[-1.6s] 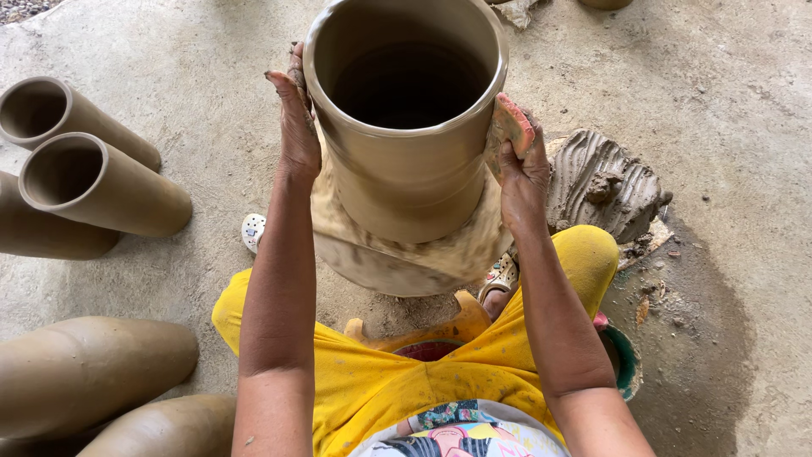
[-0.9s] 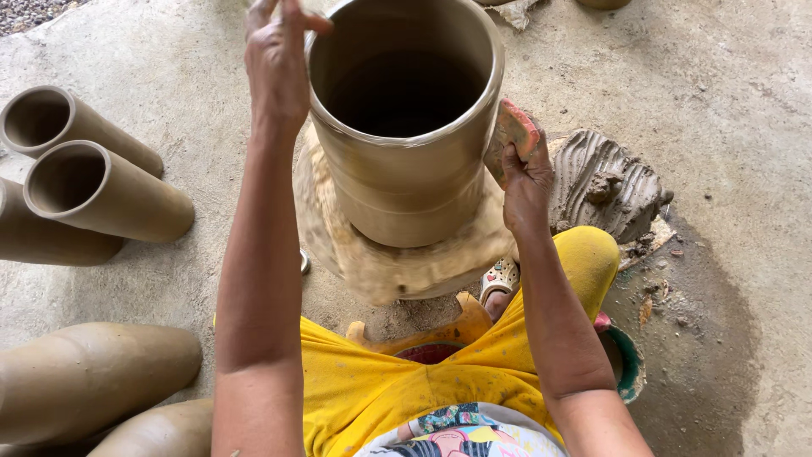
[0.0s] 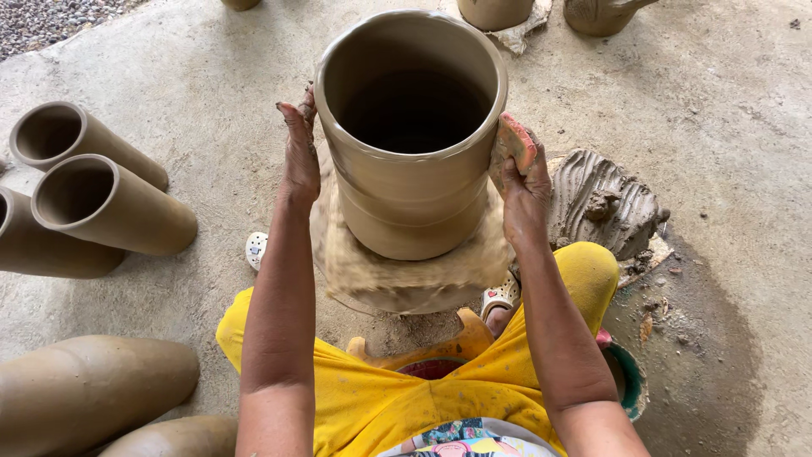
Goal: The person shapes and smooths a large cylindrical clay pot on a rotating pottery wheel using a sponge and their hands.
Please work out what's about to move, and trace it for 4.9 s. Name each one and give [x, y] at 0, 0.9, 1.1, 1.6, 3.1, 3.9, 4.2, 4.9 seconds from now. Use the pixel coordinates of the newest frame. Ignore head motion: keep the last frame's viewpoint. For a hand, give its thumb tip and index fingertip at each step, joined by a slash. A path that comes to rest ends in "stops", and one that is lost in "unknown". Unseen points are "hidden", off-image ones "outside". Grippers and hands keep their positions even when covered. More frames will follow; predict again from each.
flat orange scraper: [511, 147] [510, 145] [510, 145] [514, 160] [505, 165] [514, 160] [513, 160] [503, 162]
left hand: [281, 110]/[314, 86] [287, 112]/[314, 89] [288, 112]/[314, 92] [295, 142]/[303, 122] [466, 346]/[460, 328] [464, 351]/[459, 338] [372, 261]/[376, 256] [466, 335]/[467, 330]
right hand: [508, 157]/[516, 131] [506, 159]/[516, 131] [507, 160]/[518, 129] [508, 173]/[516, 144] [495, 172]/[506, 149] [502, 168]/[507, 155] [503, 168]/[508, 155] [494, 165]/[506, 144]

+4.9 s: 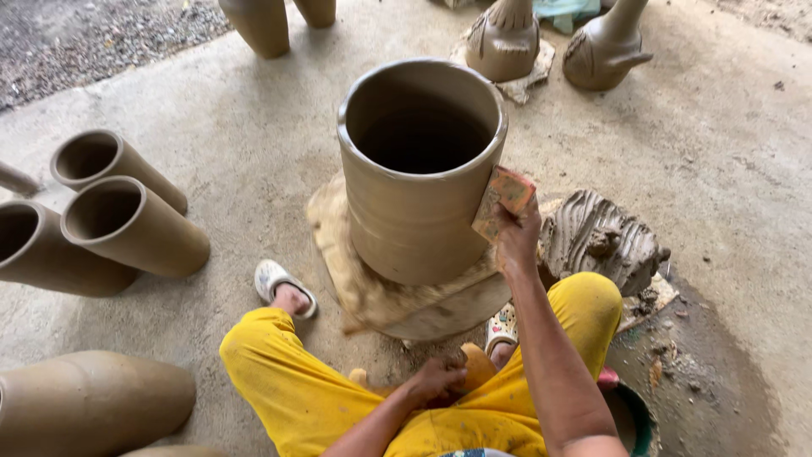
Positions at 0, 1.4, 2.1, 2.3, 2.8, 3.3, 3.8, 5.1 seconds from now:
flat orange scraper: [504, 202] [517, 191] stops
left hand: [463, 372]/[464, 368] [322, 177]/[339, 148] [323, 169]/[334, 140] [327, 170]/[338, 136] [328, 162]/[336, 132] [329, 164]/[335, 134] [331, 168]/[335, 139] [424, 325]/[438, 343]
right hand: [496, 204]/[507, 185] [510, 199]/[516, 179] [509, 198]/[516, 178] [510, 197]/[514, 177] [508, 197]/[516, 175] [510, 195]/[516, 174] stops

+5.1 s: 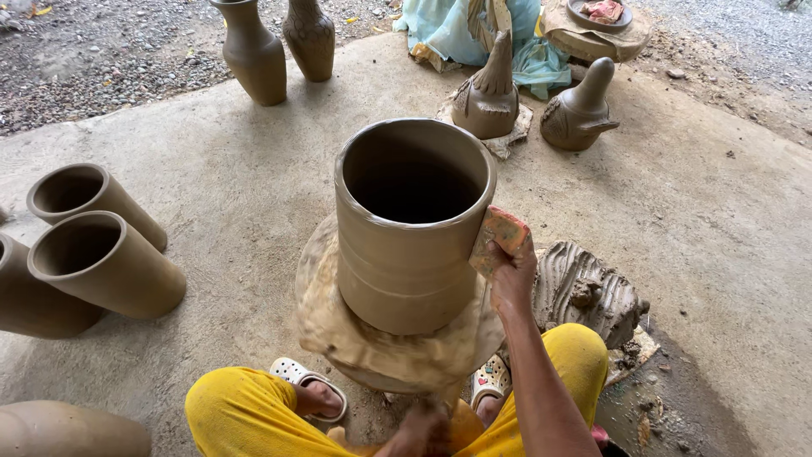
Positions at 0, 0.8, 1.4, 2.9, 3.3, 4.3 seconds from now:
large cylindrical clay pot: [412, 227] [420, 239] [421, 244] [419, 238] [416, 233] [413, 231]
left hand: [402, 373]/[415, 393] [390, 327]/[399, 336] [372, 289]/[383, 292] [347, 266]/[336, 251] [323, 258]/[297, 234] [309, 193]/[316, 171]

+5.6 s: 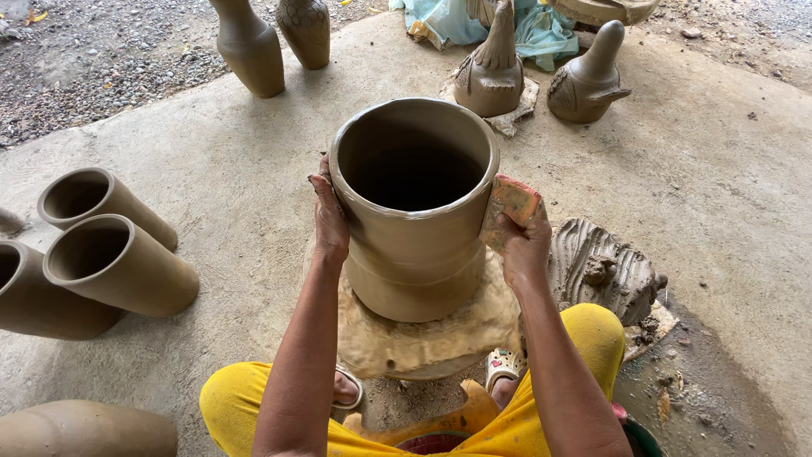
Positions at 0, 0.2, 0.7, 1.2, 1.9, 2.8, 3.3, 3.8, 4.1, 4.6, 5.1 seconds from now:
flat orange scraper: [510, 208] [512, 206] [510, 207] [512, 209] [510, 211] [511, 222] [514, 222] [515, 223] [508, 222] stops
left hand: [310, 179]/[329, 150] [312, 178]/[328, 152] [304, 173]/[318, 148] [342, 82]/[348, 99] [279, 159]/[250, 162] [472, 404]/[475, 406] [330, 289]/[301, 286] [476, 412]/[479, 412] [471, 410]/[472, 407] stops
right hand: [500, 217]/[504, 197] [501, 217]/[505, 196] [501, 218]/[505, 198] [504, 219]/[509, 198] [503, 224]/[506, 204] [504, 228]/[508, 212] [506, 230]/[510, 213] [505, 228]/[510, 210] [501, 229]/[506, 211] [500, 229]/[506, 211] [500, 233]/[505, 217]

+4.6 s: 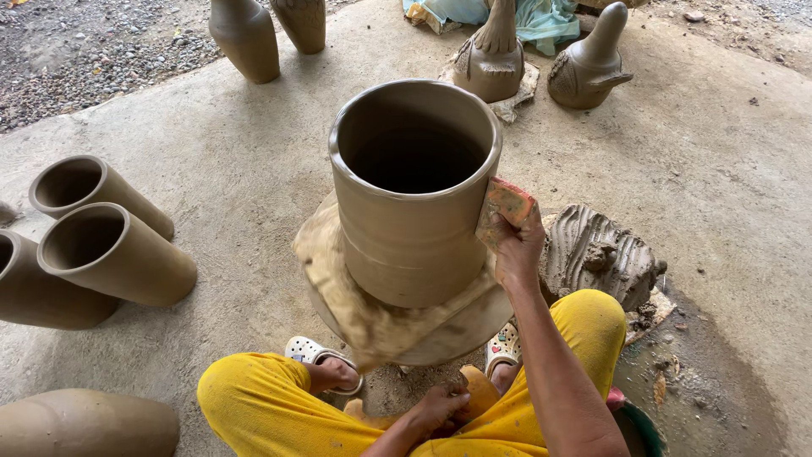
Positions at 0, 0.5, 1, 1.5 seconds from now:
flat orange scraper: [505, 209] [502, 213] [485, 282] [412, 324]
left hand: [467, 396]/[467, 394] [466, 398]/[467, 396] [466, 378]/[463, 354] [372, 323]/[353, 289]
right hand: [495, 215]/[502, 196] [495, 219]/[501, 203] [490, 283]/[491, 266] [447, 347]/[445, 312]

